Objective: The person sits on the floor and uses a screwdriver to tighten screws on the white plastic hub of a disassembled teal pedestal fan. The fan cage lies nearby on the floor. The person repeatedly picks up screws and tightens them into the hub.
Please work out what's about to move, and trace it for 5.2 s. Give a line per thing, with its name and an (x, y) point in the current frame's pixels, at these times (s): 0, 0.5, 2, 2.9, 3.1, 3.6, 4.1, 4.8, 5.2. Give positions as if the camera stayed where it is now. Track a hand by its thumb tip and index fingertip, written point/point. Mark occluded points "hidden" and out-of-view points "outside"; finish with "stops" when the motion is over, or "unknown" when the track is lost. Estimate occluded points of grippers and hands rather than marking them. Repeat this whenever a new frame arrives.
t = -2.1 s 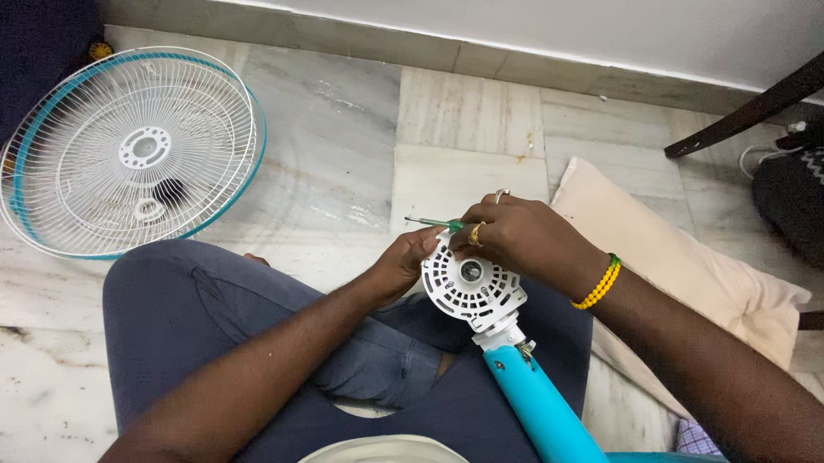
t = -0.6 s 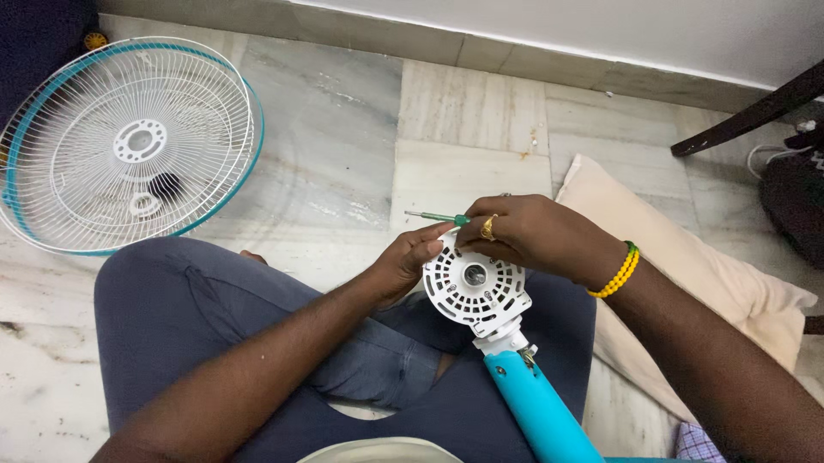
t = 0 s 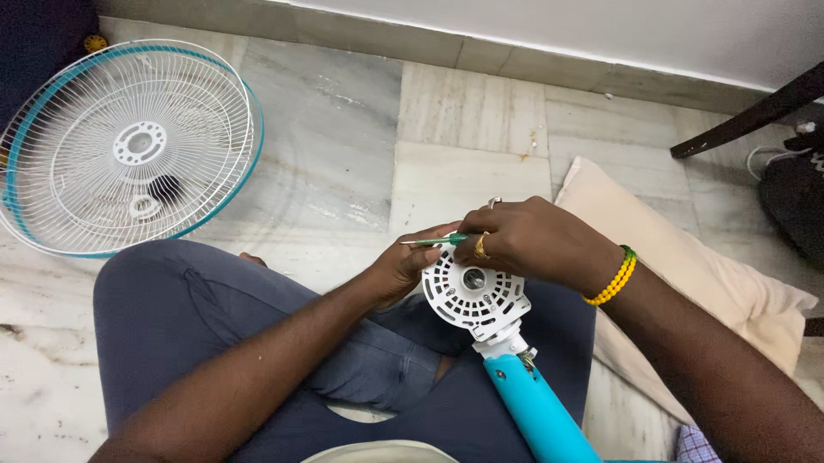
green-handled screwdriver: (451, 239) (451, 227) (485, 227) (484, 226) (478, 234) (477, 229) (460, 248) hidden hidden
left hand: (437, 251)/(467, 225) (441, 248)/(466, 239) (443, 227)/(471, 220) stops
right hand: (477, 265)/(460, 255) (468, 258)/(466, 253) (485, 250)/(476, 204) (483, 250)/(469, 200) (480, 253)/(460, 211) (481, 246)/(468, 213) (473, 265)/(453, 237) (473, 252)/(467, 238) (472, 270)/(466, 260)

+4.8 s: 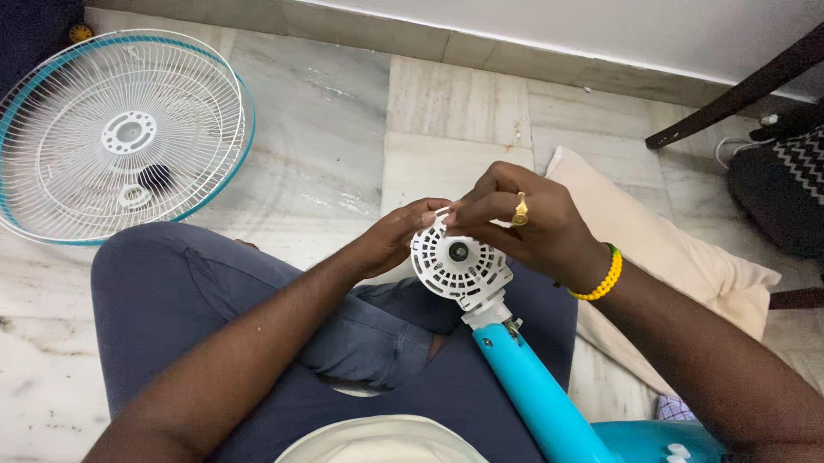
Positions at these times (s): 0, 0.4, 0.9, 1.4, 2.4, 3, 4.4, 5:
right hand: (462, 237)/(456, 224) (462, 255)/(456, 244) (439, 260)/(435, 243) (449, 258)/(446, 234) (456, 253)/(456, 232) (467, 255)/(463, 235) (454, 259)/(448, 244) (462, 243)/(448, 224)

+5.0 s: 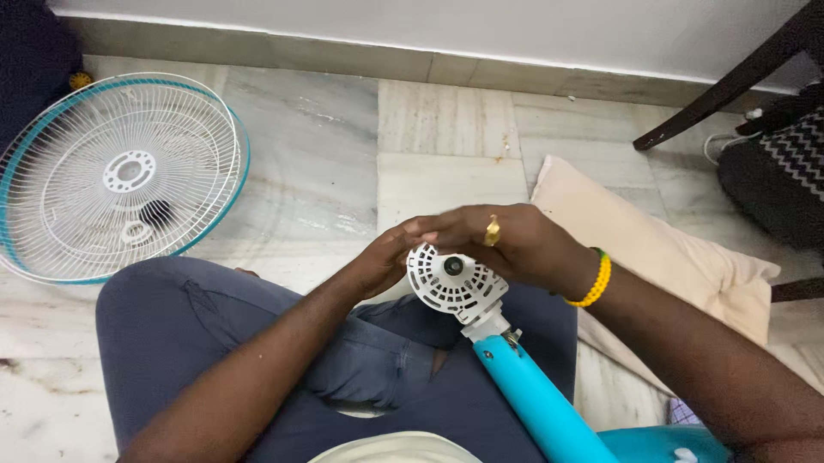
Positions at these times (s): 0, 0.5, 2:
left hand: (420, 230)/(444, 222) (426, 232)/(446, 227) (415, 234)/(428, 227)
right hand: (449, 258)/(433, 241) (449, 259)/(438, 239) (433, 259)/(443, 223)

